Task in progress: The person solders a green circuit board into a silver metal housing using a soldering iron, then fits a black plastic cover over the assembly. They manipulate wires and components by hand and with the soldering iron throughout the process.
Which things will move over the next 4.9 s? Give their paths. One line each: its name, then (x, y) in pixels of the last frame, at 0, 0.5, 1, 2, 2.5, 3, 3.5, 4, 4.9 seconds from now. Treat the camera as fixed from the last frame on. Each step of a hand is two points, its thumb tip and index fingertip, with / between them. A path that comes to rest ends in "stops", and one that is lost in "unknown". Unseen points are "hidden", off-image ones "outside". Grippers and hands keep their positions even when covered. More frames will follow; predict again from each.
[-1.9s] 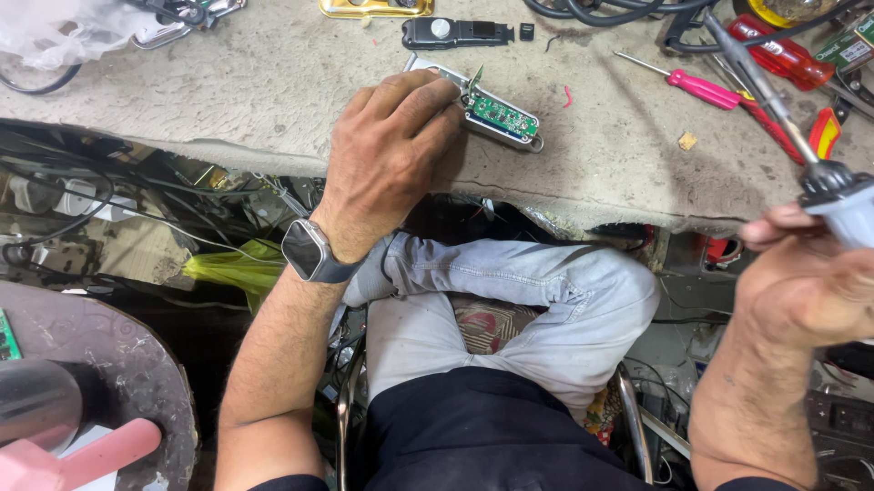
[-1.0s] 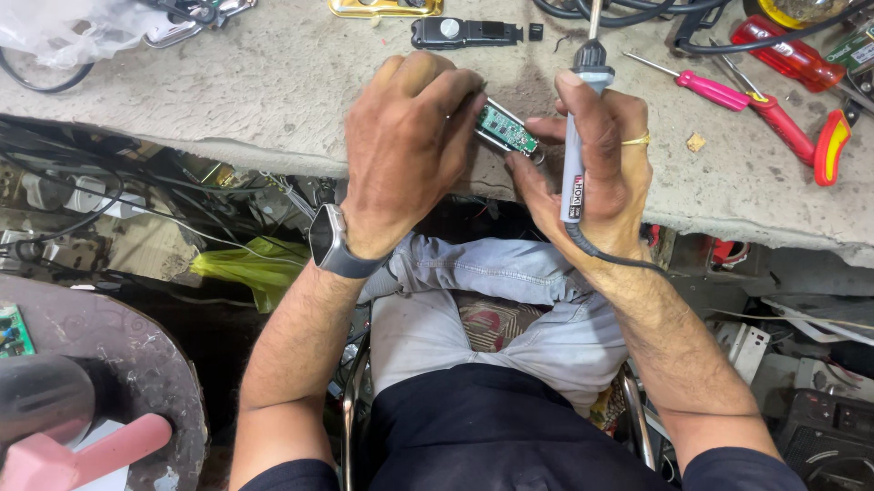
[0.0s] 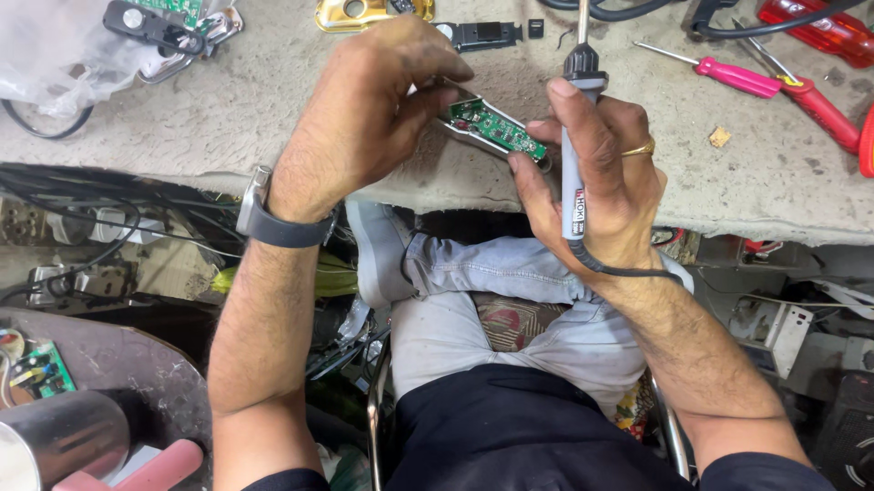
grey soldering iron: (575, 130) (576, 122) (587, 104) (564, 65) (553, 75) (546, 41) (546, 56) (552, 66) (530, 74)
silver metal trimmer housing: (478, 127) (478, 127) (479, 124) (474, 125) (467, 120) (461, 117) (468, 122) (474, 124) (475, 131)
green circuit board: (503, 132) (503, 130) (507, 124) (499, 122) (503, 114) (484, 109) (485, 113) (488, 115) (474, 119)
left hand: (439, 95)/(459, 70) (452, 113)/(468, 91) (457, 116)/(476, 90) (467, 108)/(470, 97) (464, 102)/(471, 88) (468, 74)/(462, 72) (443, 90)/(466, 81) (454, 104)/(457, 88) (446, 108)/(459, 85)
right hand: (521, 155)/(562, 98) (514, 145)/(569, 86) (518, 142)/(580, 64) (506, 116)/(556, 20) (502, 111)/(534, 33) (497, 86)/outside (493, 101)/(531, 21) (498, 112)/(541, 29) (494, 125)/(528, 39)

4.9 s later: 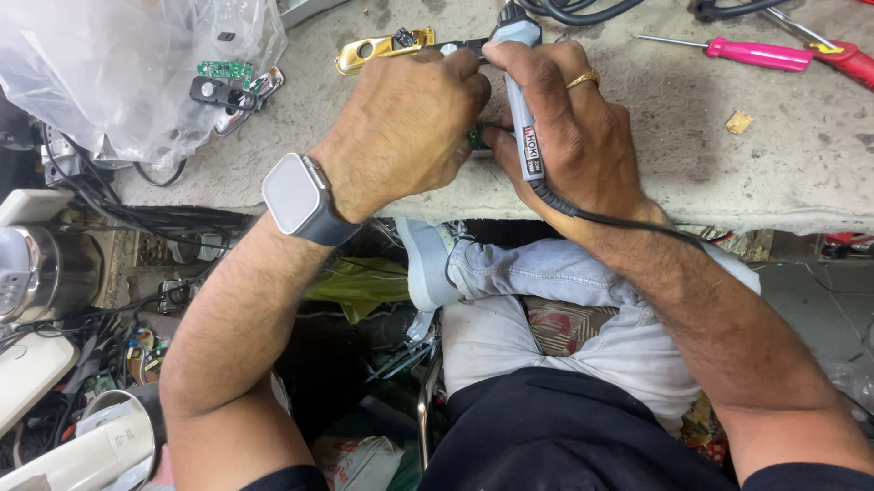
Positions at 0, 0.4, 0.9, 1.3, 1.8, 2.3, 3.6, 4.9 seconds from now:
grey soldering iron: (518, 89) (526, 85) (543, 76) (550, 70) (805, 34) (654, 67) (587, 118) outside
silver metal trimmer housing: (478, 147) (463, 143) (472, 142) (475, 140) (489, 134) (505, 122) (511, 115) (499, 123)
green circuit board: (475, 136) (477, 133) (486, 129) (493, 126) (524, 117) (541, 108) (546, 98) (533, 103)
left hand: (453, 128)/(463, 105) (444, 123)/(447, 114) (459, 120)/(463, 108) (469, 120)/(466, 104) (475, 120)/(465, 103) (495, 104)/(481, 81) (496, 87)/(478, 70) (482, 99)/(470, 81)
right hand: (497, 139)/(500, 61) (494, 132)/(509, 62) (502, 122)/(521, 50) (514, 126)/(531, 44) outside (694, 58)/(689, 42) (604, 119)/(594, 87) outside

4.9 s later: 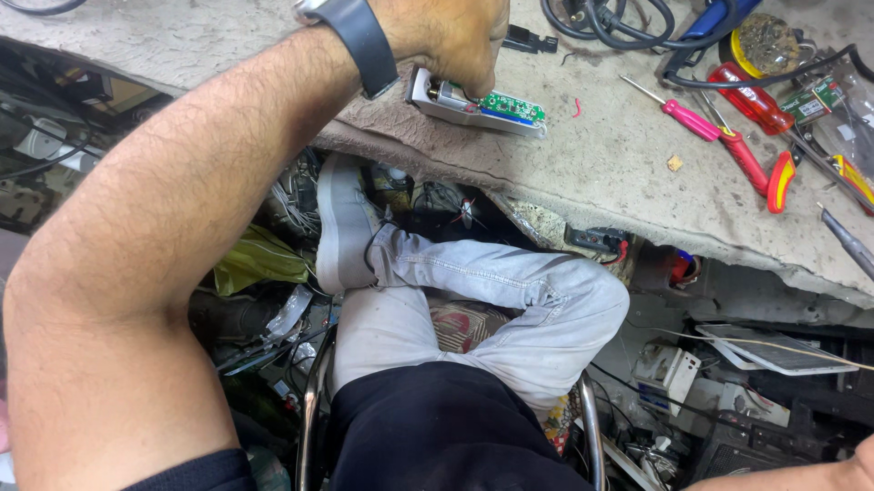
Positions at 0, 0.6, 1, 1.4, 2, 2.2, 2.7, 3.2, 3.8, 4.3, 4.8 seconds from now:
grey soldering iron: (849, 243) (825, 242) (721, 160) (702, 173) (653, 123) (649, 121) (646, 120) (626, 114) (734, 132) outside (864, 405)
silver metal trimmer housing: (477, 113) (476, 110) (477, 107) (480, 108) (478, 108) (477, 108) (478, 108) (480, 107) (480, 106) (453, 115) (479, 118)
left hand: (470, 85)/(463, 65) (465, 75)/(460, 65) (467, 74)/(469, 54) (477, 88)/(459, 66) (476, 88)/(461, 71) (477, 87)/(461, 70) (476, 89)/(460, 63) (473, 86)/(459, 83) (473, 81)/(464, 82) (470, 82)/(445, 79) (531, 92)/(503, 84)
right hand: outside/(871, 379) (828, 309)/(831, 290) (753, 191)/(764, 173) (725, 192)/(747, 176) (639, 125)/(660, 105) (636, 124)/(656, 108) (634, 128)/(649, 101) (623, 123)/(635, 105) (787, 169)/(787, 152) outside outside

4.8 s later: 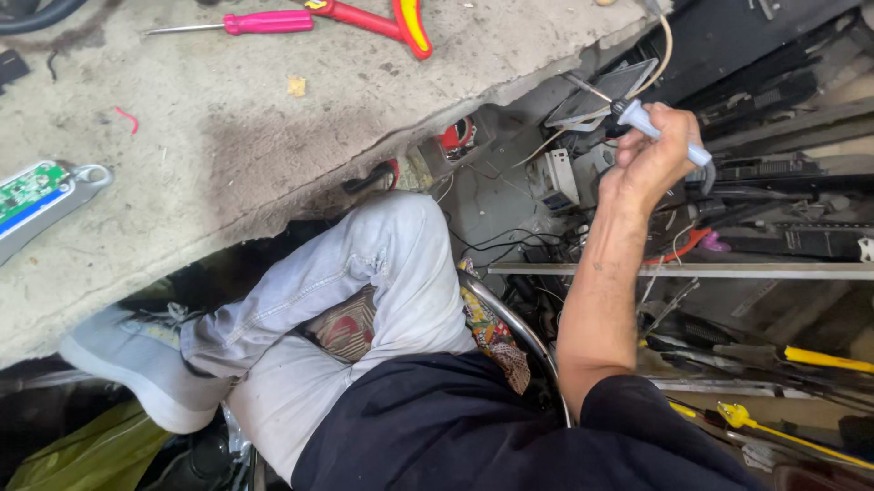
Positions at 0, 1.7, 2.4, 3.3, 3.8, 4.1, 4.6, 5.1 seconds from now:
grey soldering iron: (639, 119) hidden (529, 125) stops
silver metal trimmer housing: (34, 211) (34, 211) (17, 136) outside outside outside (1, 109) (28, 133)
green circuit board: (27, 190) (27, 190) (60, 143) (25, 140) (29, 139) (30, 140) (35, 142) (55, 182)
right hand: (668, 106)/(656, 109) outside outside outside outside outside outside outside

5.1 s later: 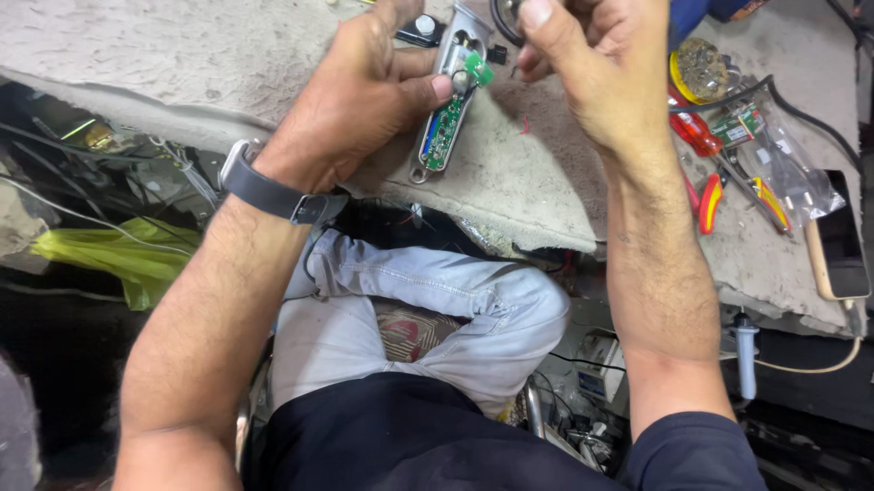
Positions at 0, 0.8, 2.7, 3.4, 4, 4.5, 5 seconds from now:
silver metal trimmer housing: (449, 95) (443, 110) (484, 93) (495, 112) (495, 98) stops
green circuit board: (445, 132) (424, 108) (470, 107) (491, 126) (495, 114) (508, 112) (508, 108)
small black plastic cap: (497, 55) hidden hidden (555, 157) (506, 146) stops
left hand: (452, 83)/(446, 7) (401, 113)/(395, 25) (462, 153)/(433, 71) (473, 166)/(477, 138) (464, 152)/(470, 140) (478, 141)/(488, 119) (472, 137)/(503, 124)
right hand: (531, 13)/(530, 18) (460, 154)/(466, 47) unknown

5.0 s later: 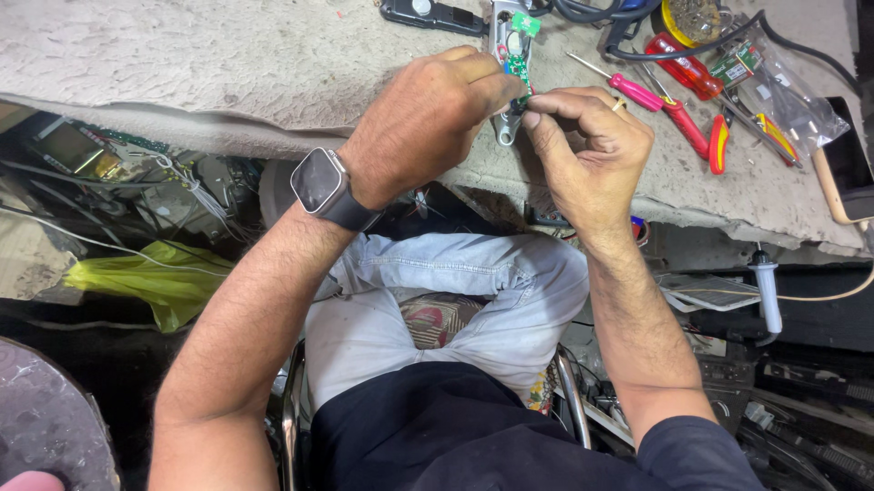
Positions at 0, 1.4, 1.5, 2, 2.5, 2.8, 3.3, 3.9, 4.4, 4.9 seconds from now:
small black plastic cap: (520, 105) (533, 95) (534, 94) (530, 96) (553, 110) (566, 117) (542, 113) (532, 104) (536, 97) (520, 104)
left hand: (485, 106)/(515, 88) (516, 101)/(517, 84) (515, 101)/(518, 83) (514, 102)/(521, 79) (514, 107)/(513, 88) (514, 112)/(511, 93) (522, 104)/(520, 80) (517, 103)/(528, 79) (516, 99)/(526, 80) (508, 101)/(518, 86)
right hand: (530, 115)/(537, 101) (537, 104)/(551, 88) (539, 104)/(550, 90) (544, 101)/(547, 84) (583, 118)/(582, 100) (584, 116)/(578, 92) (554, 120)/(561, 100) (547, 107)/(548, 95) (541, 105)/(548, 88) (528, 112)/(534, 102)

